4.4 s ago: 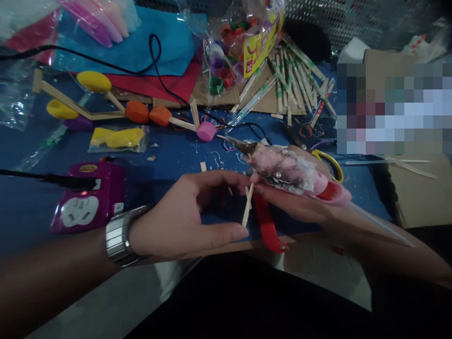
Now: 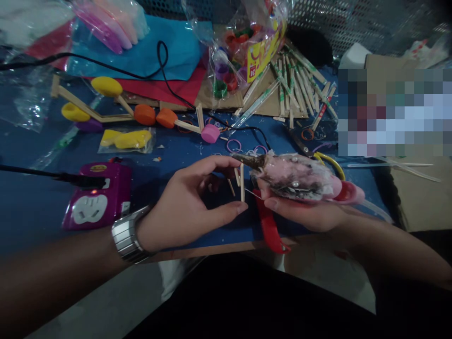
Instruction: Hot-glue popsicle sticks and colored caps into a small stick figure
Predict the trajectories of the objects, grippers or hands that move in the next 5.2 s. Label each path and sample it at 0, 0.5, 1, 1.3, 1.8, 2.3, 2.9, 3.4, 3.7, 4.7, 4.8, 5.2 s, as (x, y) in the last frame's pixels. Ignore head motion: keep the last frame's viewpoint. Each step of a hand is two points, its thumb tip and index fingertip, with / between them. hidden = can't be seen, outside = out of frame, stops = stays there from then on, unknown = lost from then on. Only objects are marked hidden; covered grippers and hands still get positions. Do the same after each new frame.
pink hot glue gun: (298, 179) (305, 177) (311, 175) (316, 173) (322, 167) (308, 140) (310, 131) (312, 134) (311, 136) (304, 151) (303, 153) (336, 127)
short wooden stick: (242, 184) (240, 179) (239, 176) (238, 174) (237, 172) (234, 170) (238, 175) (239, 177) (239, 178) (231, 178) (231, 178) (231, 173)
left hand: (249, 205)/(242, 175) (247, 204)/(242, 162) (245, 200)/(240, 160) (244, 198)/(237, 163) (246, 197)/(241, 155) (242, 197)/(237, 152) (244, 205)/(242, 155) (244, 206)/(242, 157) (244, 206)/(242, 157) (236, 211)/(240, 154) (234, 212)/(240, 154) (238, 203)/(239, 150)
right hand: (257, 204)/(265, 200) (263, 205)/(271, 204) (266, 205)/(276, 207) (272, 205)/(282, 207) (275, 202)/(285, 202) (263, 162)/(271, 160) (272, 149)/(283, 146) (272, 152)/(282, 154) (268, 157)/(281, 156) unknown

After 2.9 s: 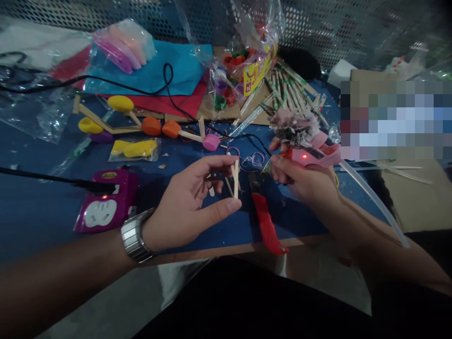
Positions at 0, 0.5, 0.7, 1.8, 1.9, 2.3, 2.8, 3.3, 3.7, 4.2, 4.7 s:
pink hot glue gun: (301, 138) (302, 141) (301, 143) (295, 156) (294, 158) (320, 135) (301, 151) (287, 160) (288, 155) (293, 147) (287, 162)
short wooden stick: (237, 179) (238, 181) (238, 182) (230, 181) (231, 180) (231, 176) (229, 178) (229, 177) (220, 170) (222, 167) (227, 169)
left hand: (243, 206)/(240, 160) (243, 207)/(240, 163) (243, 207)/(241, 163) (235, 210)/(239, 159) (234, 211)/(238, 160) (237, 204)/(237, 156) (234, 206)/(234, 158) (234, 205)/(235, 158) (226, 204)/(227, 150) (231, 196)/(226, 148) (235, 196)/(228, 150)
right hand: (268, 154)/(278, 152) (268, 157)/(277, 159) (264, 162)/(276, 161) unknown

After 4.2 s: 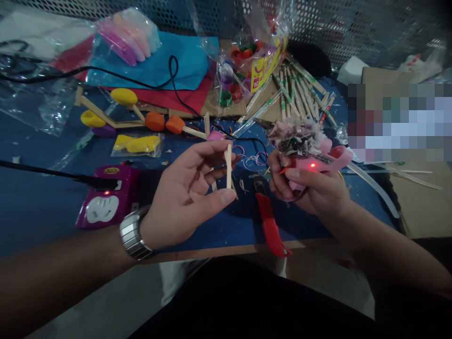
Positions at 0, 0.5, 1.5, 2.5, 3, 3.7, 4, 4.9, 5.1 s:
pink hot glue gun: (304, 148) (296, 163) (298, 174) (298, 174) (298, 175) (298, 175) (298, 175) (306, 186) (307, 185)
short wooden stick: (229, 167) (233, 168) (239, 173) (239, 174) (240, 175) (240, 176) (240, 176) (245, 187) (247, 188)
left hand: (237, 196)/(233, 146) (241, 197)/(234, 149) (247, 204)/(239, 154) (247, 206)/(240, 155) (247, 207)/(240, 155) (249, 205)/(241, 155) (249, 205)/(241, 154) (250, 216)/(246, 170) (251, 216)/(246, 171)
right hand: (285, 172)/(286, 169) (282, 188)/(265, 162) (288, 204)/(266, 189) (291, 206)/(268, 189) (290, 202)/(268, 188) (292, 205)/(270, 185) (290, 207)/(268, 187) (299, 211)/(274, 206) (298, 209)/(276, 202)

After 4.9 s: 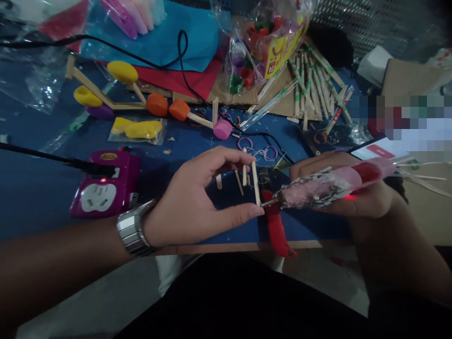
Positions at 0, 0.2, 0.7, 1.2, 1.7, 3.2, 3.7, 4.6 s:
pink hot glue gun: (325, 187) (327, 186) (329, 185) (328, 187) (328, 186) (328, 182) (328, 181) (328, 177)
left hand: (259, 215)/(257, 164) (260, 216)/(257, 166) (258, 215)/(256, 165) (259, 215)/(257, 165) (259, 215)/(257, 165) (267, 220)/(260, 167) (262, 225)/(261, 166) (265, 222)/(263, 169)
right hand: (314, 213)/(286, 206) (312, 211)/(289, 202) (318, 213)/(293, 206) (316, 213)/(292, 208) (318, 213)/(293, 207) (311, 208)/(288, 199) (314, 205)/(290, 195) (315, 204)/(295, 187)

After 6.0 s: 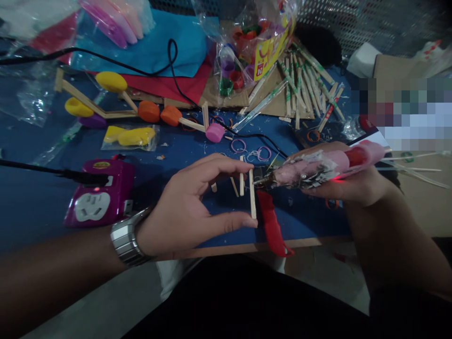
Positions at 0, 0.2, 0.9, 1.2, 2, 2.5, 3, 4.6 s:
pink hot glue gun: (316, 169) (317, 167) (316, 163) (316, 162) (315, 161) (314, 164) (317, 173) (314, 152)
short wooden stick: (252, 194) (252, 194) (253, 195) (253, 195) (252, 196) (252, 195) (252, 193) (259, 210)
left hand: (257, 227)/(257, 171) (257, 229)/(256, 172) (257, 227)/(257, 172) (259, 227)/(259, 174) (256, 226)/(259, 172) (253, 224)/(257, 170) (253, 224)/(257, 169) (255, 248)/(267, 181)
right hand: (300, 195)/(286, 178) (299, 193)/(284, 177) (299, 187)/(291, 168) (296, 186)/(291, 167) (296, 187)/(293, 166) (297, 191)/(286, 172) (301, 197)/(286, 178) (268, 193)/(264, 171)

